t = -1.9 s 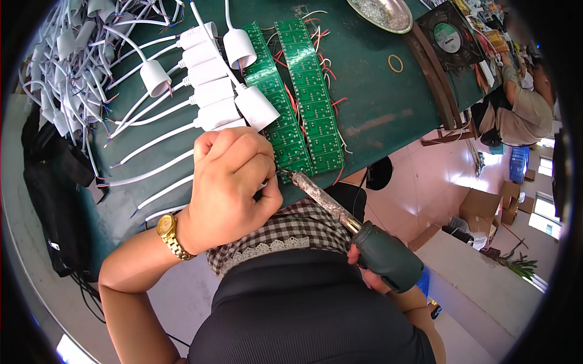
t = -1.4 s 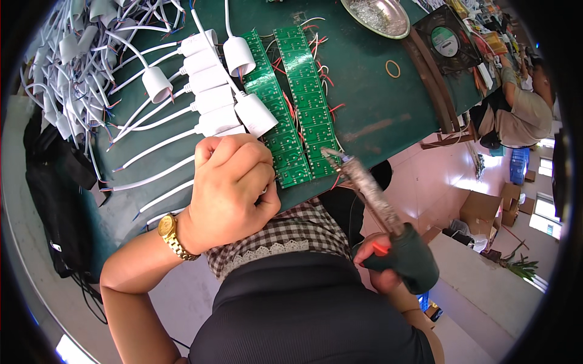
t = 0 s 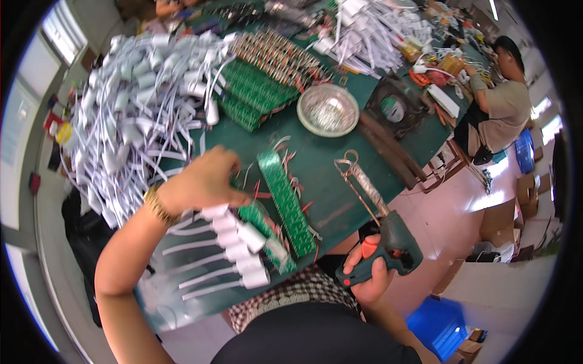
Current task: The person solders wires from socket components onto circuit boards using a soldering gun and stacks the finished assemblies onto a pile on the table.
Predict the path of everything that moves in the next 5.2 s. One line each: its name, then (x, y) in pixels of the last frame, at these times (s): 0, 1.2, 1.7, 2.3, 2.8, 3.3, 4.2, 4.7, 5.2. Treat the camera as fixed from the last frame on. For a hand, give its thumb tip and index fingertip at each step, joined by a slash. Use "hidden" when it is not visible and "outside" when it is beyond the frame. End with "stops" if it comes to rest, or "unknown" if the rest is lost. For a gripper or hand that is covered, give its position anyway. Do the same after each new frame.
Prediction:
dark green soldering gun: (395, 237) (441, 223) (413, 206) (416, 229) (406, 222) (393, 218) (381, 185) (355, 196) (361, 222)
green circuit board with white sockets attached: (262, 229) outside outside outside hidden hidden hidden hidden hidden
white lamp socket with cable: (212, 113) (212, 113) (212, 113) (201, 92) (250, 235) hidden hidden (244, 174) (248, 174)
left hand: (238, 199)/(233, 174) (333, 2)/outside (195, 137)/(209, 115) (209, 127)/(215, 112) (255, 248)/(248, 228) (252, 235)/(255, 227) (247, 166)/(246, 161) (250, 172)/(250, 166) (255, 173)/(255, 165)
right hand: (381, 260)/(370, 237) (428, 231)/(423, 217) (401, 225)/(392, 206) (401, 246)/(394, 227) (393, 245)/(382, 225) (379, 244)/(368, 223) (365, 213)/(357, 192) (337, 221)/(331, 203) (331, 242)/(337, 237)

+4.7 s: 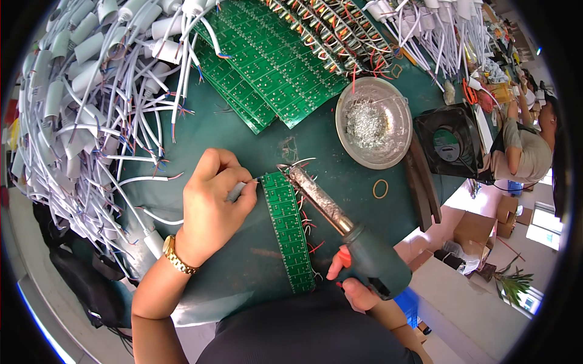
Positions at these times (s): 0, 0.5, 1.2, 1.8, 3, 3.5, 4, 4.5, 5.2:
dark green soldering gun: (372, 255) (365, 267) (362, 266) (370, 266) (363, 264) (362, 257) (366, 257) (359, 258) (374, 256)
white lamp socket with cable: (236, 191) (241, 192) (247, 192) (249, 192) (234, 190) (234, 197) (241, 194) stops
right hand: (345, 281)/(342, 253) (330, 285)/(335, 271) (335, 274)/(336, 266) (330, 283)/(330, 270) (326, 277)/(330, 267) (326, 274)/(327, 266) (330, 272)/(329, 267) (331, 278)/(332, 260) (342, 283)/(342, 251)

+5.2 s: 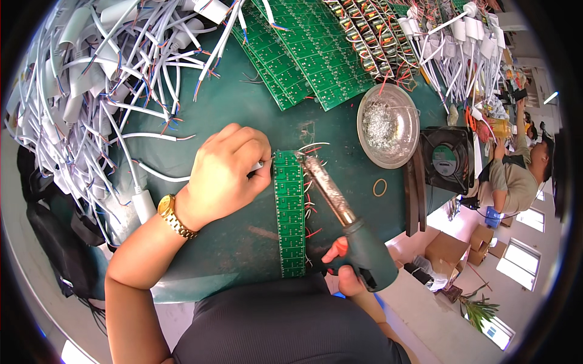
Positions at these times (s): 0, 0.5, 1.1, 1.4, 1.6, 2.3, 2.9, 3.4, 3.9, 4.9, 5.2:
dark green soldering gun: (366, 249) (405, 244) (358, 248) (359, 251) (364, 251) (358, 257) (350, 259) (345, 257) (355, 256) (352, 263) (351, 264)
green circuit board strip with red and white wires: (291, 215) (291, 215) (290, 213) (278, 223) (282, 227) stops
white lamp socket with cable: (256, 167) (254, 163) (233, 176) (222, 184) (222, 184) (222, 184) (222, 184) (222, 184) (222, 184) (222, 184) hidden
white lamp socket with cable: (144, 206) (144, 206) (144, 206) (168, 213) (185, 218) (245, 232) (237, 238) (239, 248) (236, 232) (233, 197) (235, 197)
left hand: (258, 161)/(260, 158) (256, 158)/(260, 155) (255, 159)/(273, 146) (201, 187)/(235, 166) (152, 228)/(177, 217) (249, 231)/(260, 221) (242, 234)/(251, 225) (239, 238)/(248, 236) (231, 254)/(238, 250) (235, 187)/(240, 186) (240, 192)/(243, 191)
right hand: (334, 272)/(335, 241) (403, 275)/(368, 236) (352, 277)/(322, 236) (354, 280)/(326, 243) (358, 281)/(328, 244) (348, 289)/(323, 248) (337, 295)/(315, 252) (328, 293)/(308, 251) (337, 289)/(318, 249) (326, 289)/(321, 260) (326, 286)/(323, 271)

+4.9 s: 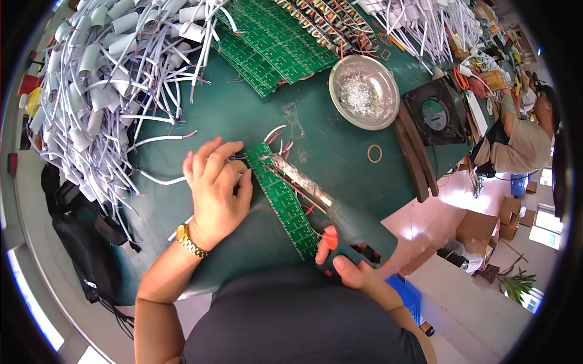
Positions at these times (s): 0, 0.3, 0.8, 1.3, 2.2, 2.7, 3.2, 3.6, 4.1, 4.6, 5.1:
dark green soldering gun: (357, 229) (358, 232) (346, 237) (354, 231) (362, 225) (366, 225) (339, 232) (337, 235) (358, 221) stops
right hand: (334, 260)/(326, 230) (335, 258)/(330, 243) (325, 258)/(323, 245) (330, 254)/(322, 243) (340, 256)/(333, 225) (344, 255)/(338, 226) (318, 258)/(313, 242) (317, 258)/(314, 242) (333, 252)/(330, 224) stops

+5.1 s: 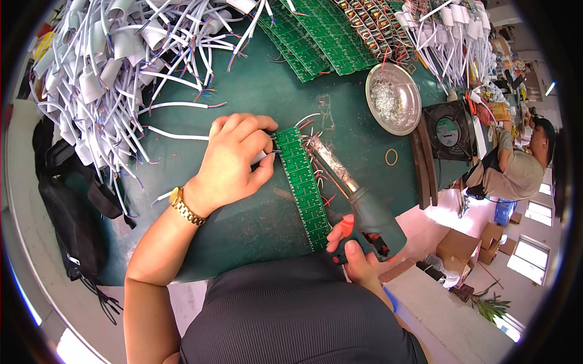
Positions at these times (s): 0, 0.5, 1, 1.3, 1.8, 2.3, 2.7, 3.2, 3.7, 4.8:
dark green soldering gun: (373, 217) (356, 226) (355, 225) (351, 226) (369, 233) (398, 203) (374, 197) (370, 203) (356, 204) (354, 210)
white lamp socket with cable: (258, 157) (262, 159) (262, 159) (263, 158) (263, 157) (264, 159) (264, 158) (264, 162) (262, 163) (272, 161)
right hand: (348, 243)/(347, 215) (332, 249)/(331, 226) (329, 249)/(329, 223) (329, 247)/(328, 236) (330, 254)/(332, 234) (379, 240)/(362, 206) (350, 225)/(345, 197) (344, 235)/(341, 202) (331, 234)/(332, 202) (335, 227)/(332, 197)

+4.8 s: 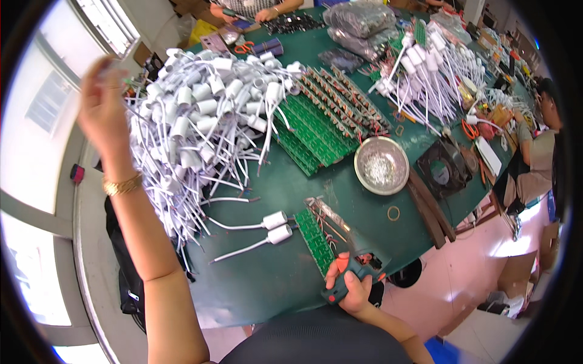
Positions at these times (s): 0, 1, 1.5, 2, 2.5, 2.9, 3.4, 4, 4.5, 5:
dark green soldering gun: (363, 259) (365, 248) (379, 251) (394, 262) (367, 289) (367, 291) (375, 285) (369, 285) (386, 273) (391, 275)
white lamp socket with cable: (113, 75) (274, 244) (284, 240) (287, 240) (288, 240) (289, 240) (290, 239) (290, 238) (291, 239) hidden
left hand: (114, 70)/(110, 58) (289, 243)/(294, 240) (290, 234)/(290, 232) (291, 234)/(290, 233) (291, 234)/(292, 233) (293, 233)/(293, 232) (293, 232)/(294, 230) (293, 231)/(293, 230) (294, 232)/(293, 231) (298, 235)/(297, 230)
right hand: (347, 274)/(343, 253) (344, 275)/(341, 253) (359, 281)/(352, 256) (370, 287)/(368, 264) (347, 305)/(350, 293) (347, 306)/(350, 296) (351, 301)/(350, 295) (349, 301)/(351, 295) (364, 294)/(364, 274) (369, 295)/(369, 277)

